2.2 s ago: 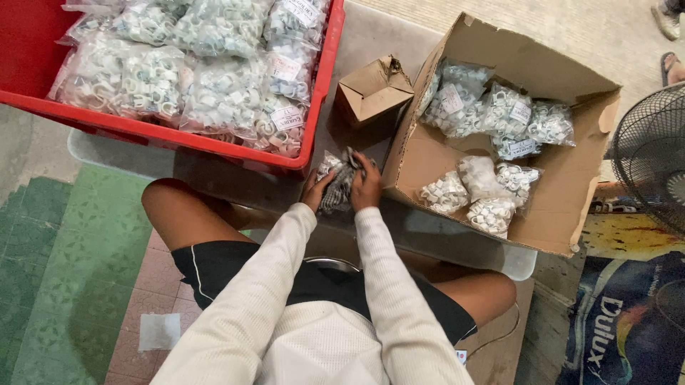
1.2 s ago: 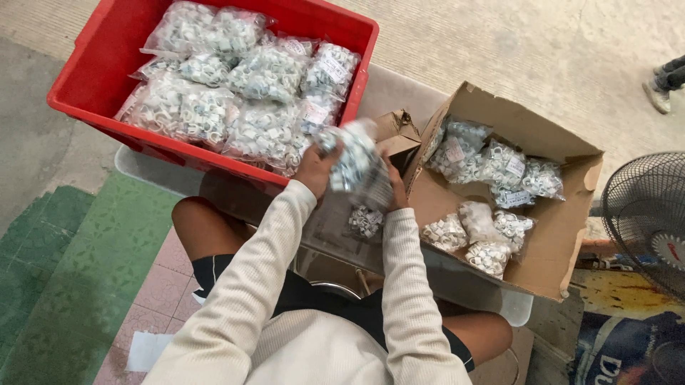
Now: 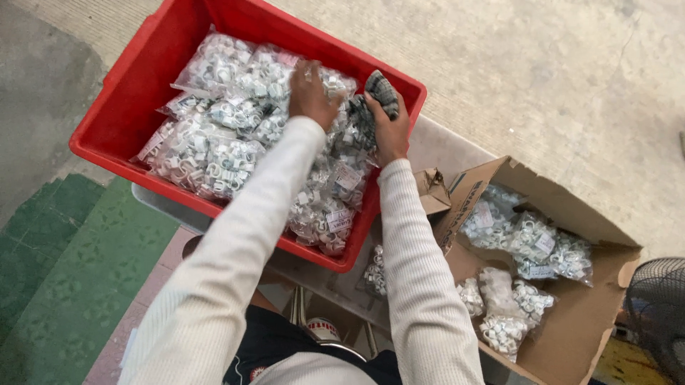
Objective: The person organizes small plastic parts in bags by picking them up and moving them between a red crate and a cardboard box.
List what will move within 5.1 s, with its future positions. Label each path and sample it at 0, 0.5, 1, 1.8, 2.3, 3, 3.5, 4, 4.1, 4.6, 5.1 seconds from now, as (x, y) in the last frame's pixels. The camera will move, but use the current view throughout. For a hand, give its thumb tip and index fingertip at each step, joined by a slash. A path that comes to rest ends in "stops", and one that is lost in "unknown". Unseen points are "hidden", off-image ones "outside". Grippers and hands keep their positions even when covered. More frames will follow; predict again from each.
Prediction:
striped grey cloth: (380, 94) (446, 202) (394, 273) (415, 279) (435, 278) (440, 280) (433, 256) (399, 289) (395, 284) (394, 229) (357, 262)
bag of white cable clips: (376, 271) (376, 271) (372, 254) (384, 245) (405, 218) (408, 216) (392, 212) (374, 199) (368, 198) (359, 213) (360, 203)
left hand: (339, 95)/(314, 61) (427, 209)/(430, 200) (377, 276)/(375, 271) (387, 278)/(396, 253) (435, 255)/(419, 233) (420, 252)/(416, 237) (392, 233)/(387, 219) (402, 230)/(377, 202) (377, 218)/(370, 200) (355, 227)/(359, 245) (341, 227)/(348, 234)
right hand: (368, 98)/(378, 88) (442, 198)/(442, 194) (389, 275)/(402, 268) (405, 277)/(417, 263) (434, 273)/(444, 261) (438, 275)/(452, 256) (413, 261)/(423, 238) (382, 284)/(407, 262) (375, 281)/(410, 255) (389, 220)/(392, 204) (354, 250)/(364, 233)

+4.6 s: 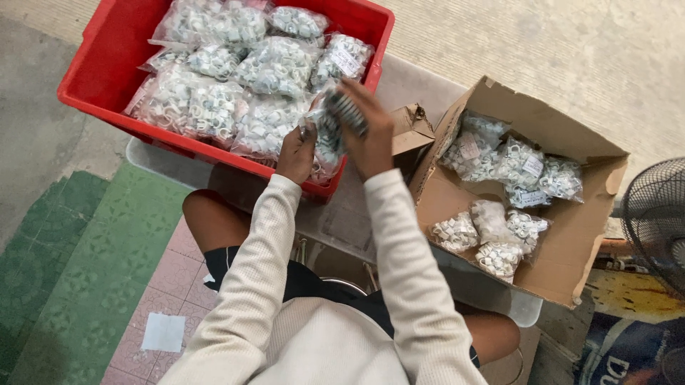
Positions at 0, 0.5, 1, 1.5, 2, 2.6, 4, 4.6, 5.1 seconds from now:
striped grey cloth: (342, 113) (310, 146) (273, 131) (205, 91) (131, 92) (170, 78) (475, 239) (513, 201) (419, 220)
bag of white cable clips: (323, 128) (318, 113) (246, 116) (170, 71) (114, 71) (130, 92) stops
bag of small white clips: (456, 232) (456, 232) (456, 232) (456, 232) (456, 232) (456, 232) (471, 219) (502, 164) (408, 190)
left hand: (310, 124)/(319, 147) (295, 123)/(308, 137) (198, 94)/(237, 107) (195, 117)/(139, 55) (103, 113)/(98, 67) (177, 110)/(173, 102) (443, 235)/(443, 208) (491, 184)/(469, 160) (401, 213)/(385, 201)
right hand: (336, 106)/(335, 86) (307, 136)/(310, 113) (262, 155)/(268, 90) (201, 116)/(190, 46) (129, 115)/(135, 74) (167, 87)/(160, 69) (467, 227)/(483, 233) (503, 183)/(520, 172) (410, 212)/(427, 195)

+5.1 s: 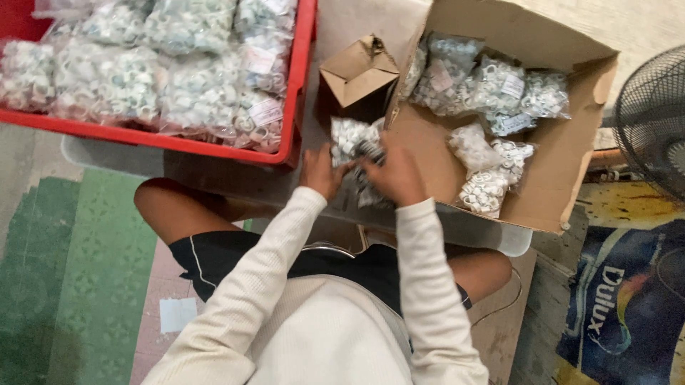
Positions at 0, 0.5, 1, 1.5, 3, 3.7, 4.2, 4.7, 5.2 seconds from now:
striped grey cloth: (370, 171) (331, 167) (340, 182) (345, 177) (365, 121) (296, 84) (256, 88) (474, 162) (471, 180)
bag of small white clips: (353, 139) (319, 183) (325, 185) (329, 186) (332, 136) (259, 98) (244, 92) (262, 120) (262, 120)
left hand: (351, 166)/(335, 154) (313, 198)/(306, 171) (321, 200)/(316, 169) (322, 202)/(317, 171) (306, 152)/(314, 174) (247, 123)/(222, 90) (224, 132)/(224, 85) (458, 153)/(462, 137) (434, 178)/(422, 171)
right hand: (357, 163)/(378, 140) (318, 169)/(336, 153) (335, 190)/(350, 162) (348, 192)/(345, 165) (367, 114)/(368, 97) (265, 93)/(288, 69) (246, 100)/(249, 67) (467, 135)/(475, 141) (469, 169)/(484, 151)

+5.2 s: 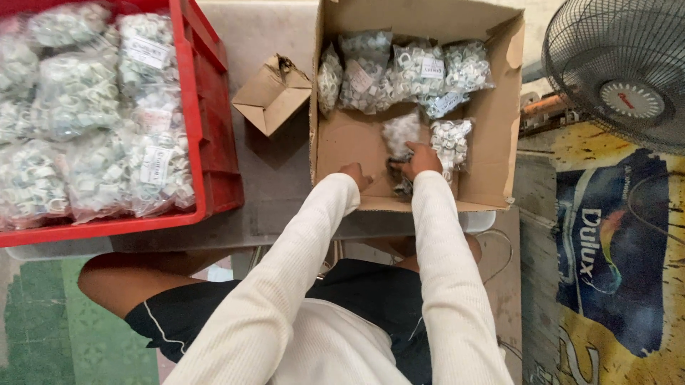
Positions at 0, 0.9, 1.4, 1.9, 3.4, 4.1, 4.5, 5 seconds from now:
striped grey cloth: (401, 176) (406, 175) (298, 207) (329, 194) (224, 246) (177, 183) (176, 202) (199, 213)
bag of translucent white parts: (401, 134) (383, 127) (336, 149) (299, 170) (223, 175) (199, 184) (195, 190) (184, 180)
left hand: (370, 179)/(360, 174) (382, 148)/(359, 144) (324, 188)/(324, 177) (283, 199)/(280, 180) (212, 213)/(217, 182) (204, 206)/(199, 180) (199, 210)/(195, 187) (187, 204)/(190, 184)
right hand: (395, 167)/(409, 144) (391, 170)/(409, 125) (292, 199)/(285, 187) (314, 188)/(326, 174) (209, 229)/(215, 233) (167, 172)/(163, 145) (172, 193)/(178, 153) (190, 197)/(203, 208)

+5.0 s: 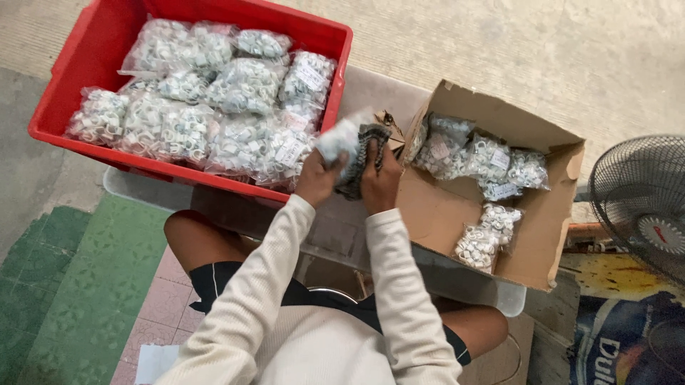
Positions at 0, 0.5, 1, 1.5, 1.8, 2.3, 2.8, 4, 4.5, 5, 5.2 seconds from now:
striped grey cloth: (366, 155) (361, 163) (365, 157) (337, 180) (319, 168) (225, 153) (144, 100) (308, 106) (463, 182) (511, 161) (509, 163)
bag of translucent white parts: (339, 142) (341, 130) (338, 178) (329, 131) (288, 122) (199, 123) (134, 80) stops
bag of clips with pink label: (441, 155) (441, 155) (441, 155) (441, 155) (441, 155) (441, 155) (441, 155) (441, 155) (441, 155) (463, 146) (465, 149)
bag of clips with white label: (488, 158) (488, 158) (488, 158) (488, 158) (488, 158) (488, 158) (488, 158) (488, 158) (488, 158) (488, 158) (496, 145)
left hand: (344, 154)/(343, 145) (341, 147)/(347, 154) (343, 187)/(346, 174) (324, 152)/(322, 145) (287, 139)/(289, 148) (200, 166)/(147, 103) (122, 124)/(90, 67) (302, 103)/(306, 78) (441, 169)/(449, 153) (468, 151)/(466, 134) (467, 149)/(466, 125)
right hand: (374, 139)/(365, 156) (368, 133)/(384, 138) (345, 151)/(348, 151) (346, 165)/(339, 160) (306, 149)/(314, 126) (198, 156)/(201, 97) (136, 115)/(139, 66) (304, 95)/(302, 82) (458, 156)/(458, 161) (526, 135)/(533, 143) (522, 130)/(530, 139)

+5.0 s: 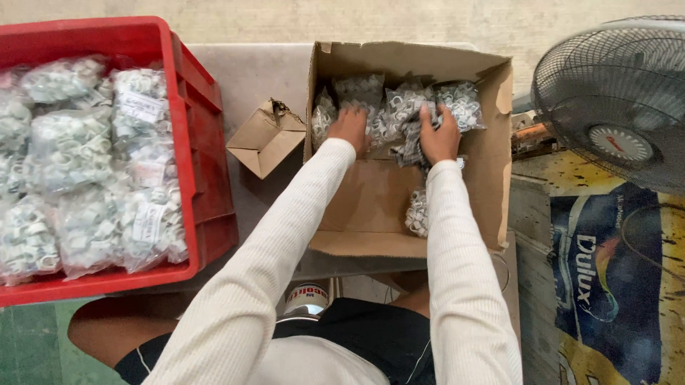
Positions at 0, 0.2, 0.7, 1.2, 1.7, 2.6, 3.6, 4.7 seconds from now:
striped grey cloth: (415, 142) (418, 140) (393, 204) (437, 132) (424, 165) (390, 221) (232, 307) (259, 280)
bag of clips with pink label: (367, 125) (373, 125) (351, 184) (339, 196) stops
bag of clips with white label: (405, 110) (407, 110) (384, 172) (363, 228) stops
bag of white ring clips: (461, 106) (461, 106) (461, 106) (435, 100) (383, 152) (364, 184) (250, 258) (268, 238)
small bag of clips with bluish label: (436, 147) (436, 147) (436, 147) (412, 162) (386, 180) hidden (363, 194) (363, 194)
left hand: (368, 138)/(362, 115) (370, 130)/(362, 99) (372, 135)/(362, 154) (374, 128)/(374, 113) (371, 105)/(353, 132) (365, 186)/(343, 172) (239, 241)/(244, 238) (256, 260)/(250, 236)
right hand: (422, 109)/(438, 109) (420, 98)/(437, 99) (388, 183)/(387, 182) (426, 110)/(456, 91) (408, 159)/(408, 137) (376, 196)/(368, 187) (213, 316)/(242, 295) (262, 289)/(266, 266)

